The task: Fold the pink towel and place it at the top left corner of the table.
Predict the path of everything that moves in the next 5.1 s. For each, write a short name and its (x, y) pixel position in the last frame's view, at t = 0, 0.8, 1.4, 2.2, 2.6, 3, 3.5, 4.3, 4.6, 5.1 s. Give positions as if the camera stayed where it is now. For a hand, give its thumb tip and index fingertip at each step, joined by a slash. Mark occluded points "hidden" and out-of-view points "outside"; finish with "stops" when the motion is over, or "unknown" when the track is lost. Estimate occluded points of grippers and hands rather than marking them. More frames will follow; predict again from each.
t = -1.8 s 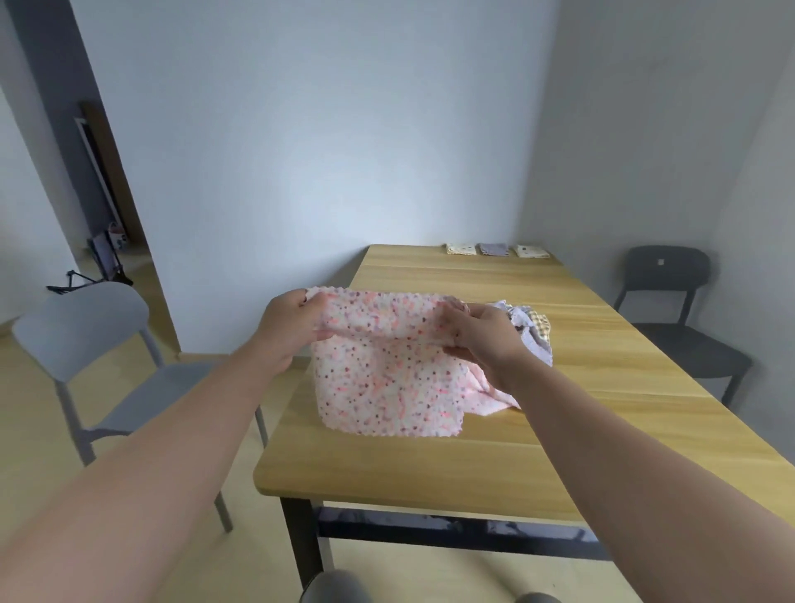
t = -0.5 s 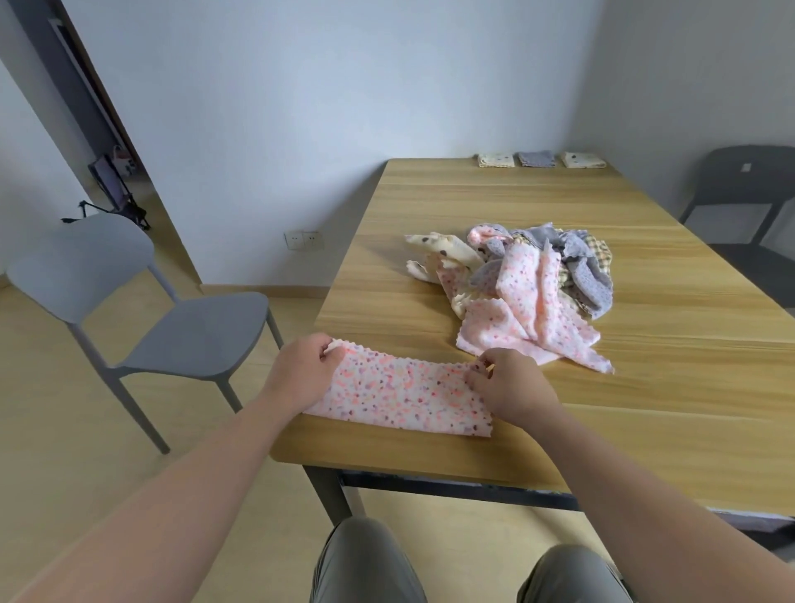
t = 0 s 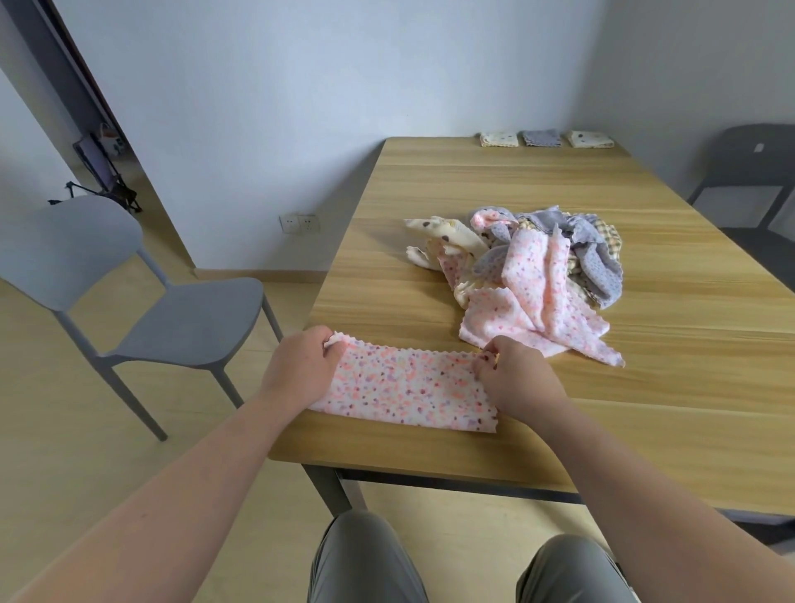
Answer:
pink speckled towel: (405, 387) (396, 384) (414, 389) (477, 401) (465, 405) (433, 395) (434, 390) (420, 392) (430, 395) (441, 390)
left hand: (336, 337)/(327, 357) (382, 370)/(374, 334) (415, 393)/(398, 341) (544, 461)/(489, 375) (394, 376)/(384, 339) (388, 394)/(396, 372) (388, 390)/(396, 370) (382, 382)/(391, 364) (405, 378)/(400, 380) (436, 379)/(448, 325)
right hand: (477, 355)/(483, 360) (410, 378)/(423, 343) (477, 381)/(501, 373) (507, 348)/(515, 337) (488, 358)/(483, 338) (424, 376)/(415, 355) (402, 377)/(398, 359) (425, 383)/(413, 362) (462, 398)/(458, 384) (439, 415)/(470, 362)

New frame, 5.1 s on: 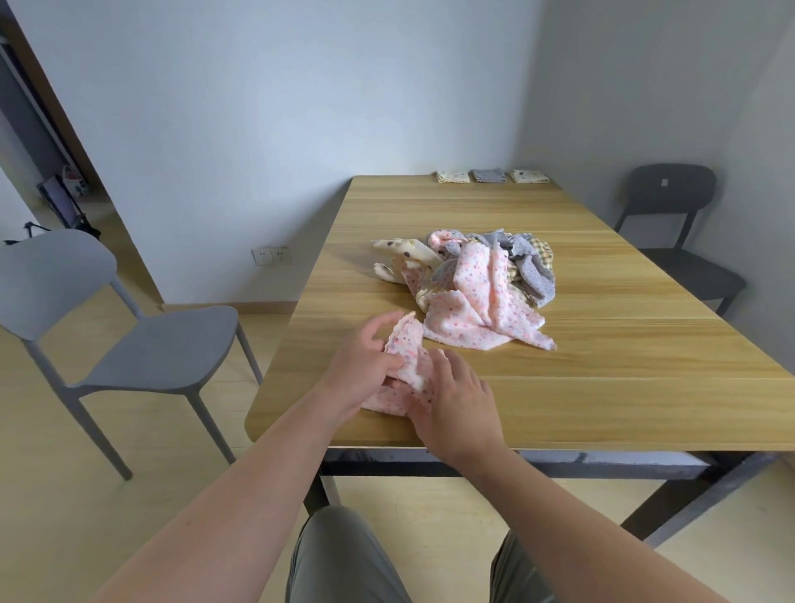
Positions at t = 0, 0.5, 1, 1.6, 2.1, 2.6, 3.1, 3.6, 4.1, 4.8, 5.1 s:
pink speckled towel: (405, 370) (405, 380) (405, 384) (410, 387) (414, 387) (404, 388) (373, 309) (151, 125) (65, 156) (227, 144) (325, 145)
left hand: (401, 360)/(408, 315) (368, 379)/(385, 337) (374, 378)/(379, 345) (397, 377)/(399, 344) (403, 383)/(402, 348) (397, 358)/(416, 329) (366, 289)/(367, 288) (116, 72)/(132, 89) (19, 116)/(37, 120) (212, 125)/(221, 125) (312, 135)/(311, 127)
right hand: (404, 391)/(429, 347) (435, 401)/(419, 358) (436, 406)/(423, 367) (425, 374)/(426, 348) (426, 387)/(425, 353) (424, 381)/(432, 369) (385, 281)/(385, 281) (167, 53)/(188, 90) (78, 109)/(95, 129) (236, 135)/(240, 139) (332, 139)/(343, 139)

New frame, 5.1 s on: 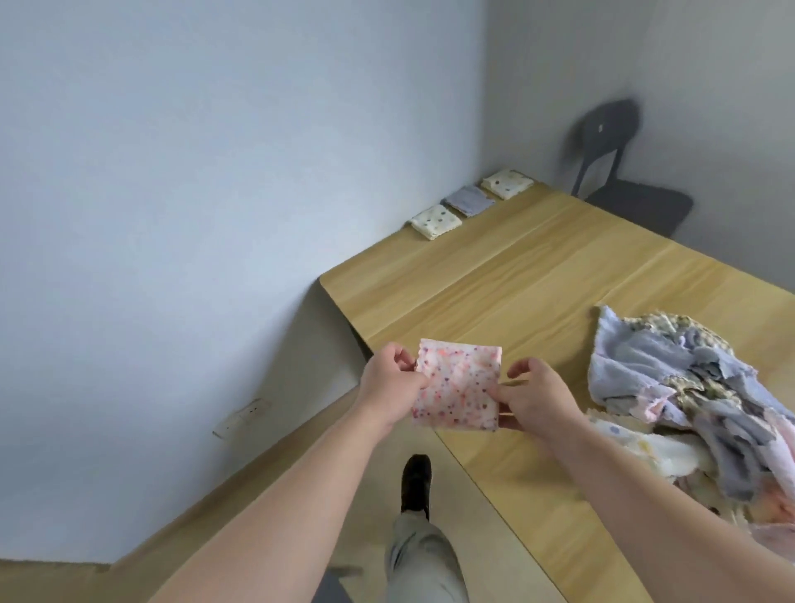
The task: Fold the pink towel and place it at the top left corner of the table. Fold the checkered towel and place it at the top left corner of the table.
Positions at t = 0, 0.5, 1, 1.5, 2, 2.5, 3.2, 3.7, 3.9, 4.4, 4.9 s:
pink speckled towel: (457, 385) (413, 270) (400, 246) stops
brown checkered towel: (677, 328) (677, 328) (677, 328) (677, 328) (677, 328) (677, 328) (677, 328) (677, 328) (677, 328) (677, 328) (661, 329)
left hand: (424, 381)/(414, 367) (389, 256)/(408, 255) (387, 237)/(394, 230) (414, 248)/(424, 250) (530, 357)/(540, 364) (730, 535)/(750, 549) outside outside outside outside (787, 371)/(793, 361)
right hand: (488, 386)/(503, 375) (424, 273)/(419, 270) (403, 244)/(405, 243) (447, 266)/(443, 266) (592, 366)/(579, 366) outside outside outside outside outside (727, 332)/(727, 342)

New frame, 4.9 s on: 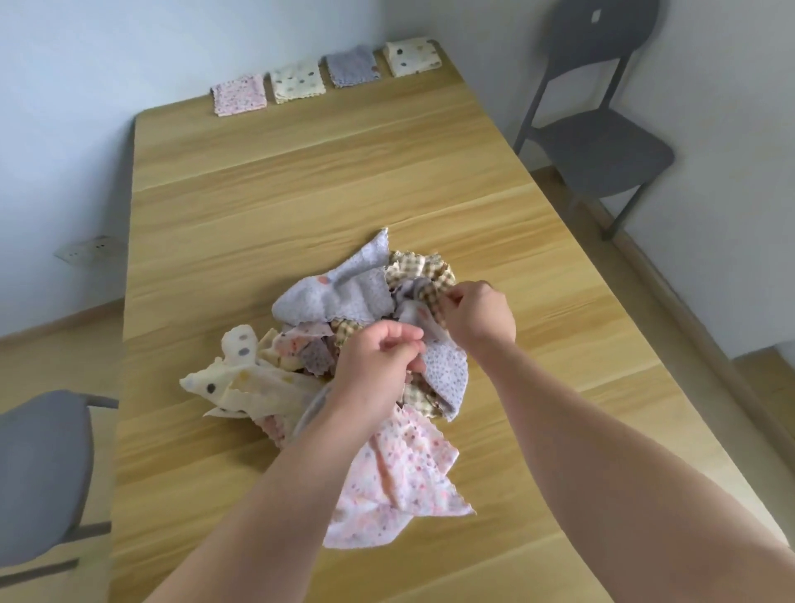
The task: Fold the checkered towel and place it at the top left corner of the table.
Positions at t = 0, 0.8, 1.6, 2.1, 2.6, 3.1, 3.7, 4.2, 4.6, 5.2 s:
brown checkered towel: (422, 274) (454, 297) (554, 363) (621, 361) (706, 412) (696, 464) outside (564, 530) (561, 502) (548, 503)
brown checkered towel: hidden hidden (539, 513) (522, 362) (490, 377) (465, 410) stops
left hand: (411, 346)/(422, 337) (423, 486)/(442, 479) (586, 453)/(505, 385) (487, 378)/(494, 367) (398, 342)/(383, 321) outside/(703, 453) outside (523, 520)/(532, 528) (536, 520)/(543, 530) outside/(524, 565)
right hand: (448, 293)/(449, 306) (491, 337)/(485, 348) (672, 372)/(615, 377) outside/(761, 367) outside outside outside (699, 532)/(681, 520) (694, 532)/(673, 524) (650, 588)/(619, 555)

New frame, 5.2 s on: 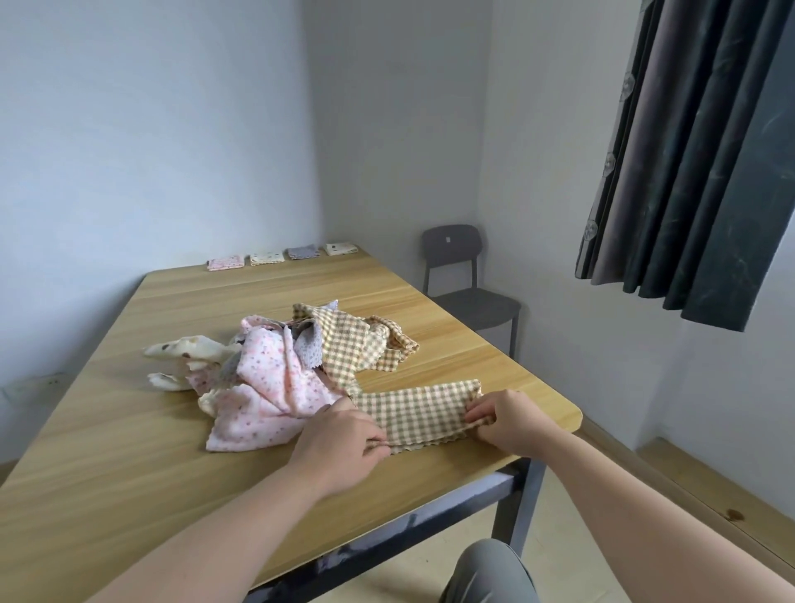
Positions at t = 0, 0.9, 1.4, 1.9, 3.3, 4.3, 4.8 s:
brown checkered towel: (416, 414) (418, 399) (385, 434) (275, 479) (154, 530) (162, 535) (178, 525)
left hand: (395, 441)/(390, 430) (368, 352)/(368, 364) (331, 408)/(323, 390) (199, 453)/(202, 445) (55, 597)/(77, 599) (92, 546)/(105, 536) (161, 509)/(159, 470)
right hand: (482, 429)/(461, 421) (463, 357)/(460, 357) (439, 406)/(439, 395) (340, 426)/(349, 438) (247, 510)/(240, 512) (208, 530)/(242, 516) (179, 510)/(195, 468)

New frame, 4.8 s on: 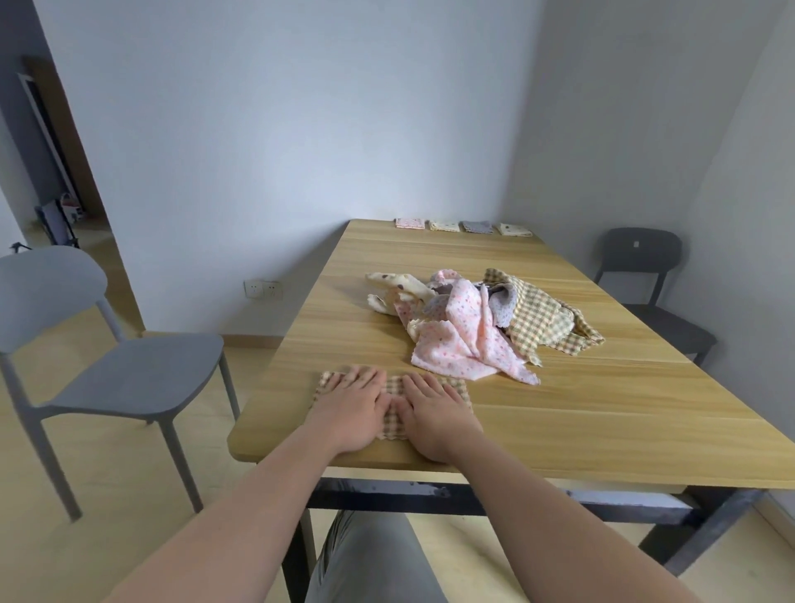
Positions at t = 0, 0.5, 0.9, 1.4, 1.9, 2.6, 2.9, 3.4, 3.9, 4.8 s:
brown checkered towel: (393, 405) (412, 405) (404, 400) (418, 406) (415, 411) (388, 412) (407, 410) (417, 415) (413, 414) (326, 233)
left hand: (387, 389)/(382, 362) (378, 384)/(367, 353) (437, 423)/(401, 369) (504, 448)/(459, 379) (351, 388)/(367, 354) (370, 377)/(380, 358) (386, 395)/(399, 364) (417, 405)/(416, 374) (401, 380)/(401, 364) (322, 206)/(323, 220)
right hand: (400, 394)/(406, 371) (457, 387)/(473, 379) (446, 380)/(449, 375) (447, 345)/(453, 336) (429, 360)/(437, 341) (374, 378)/(386, 372) (432, 387)/(432, 379) (429, 405)/(434, 377) (440, 397)/(451, 409) (345, 233)/(354, 244)

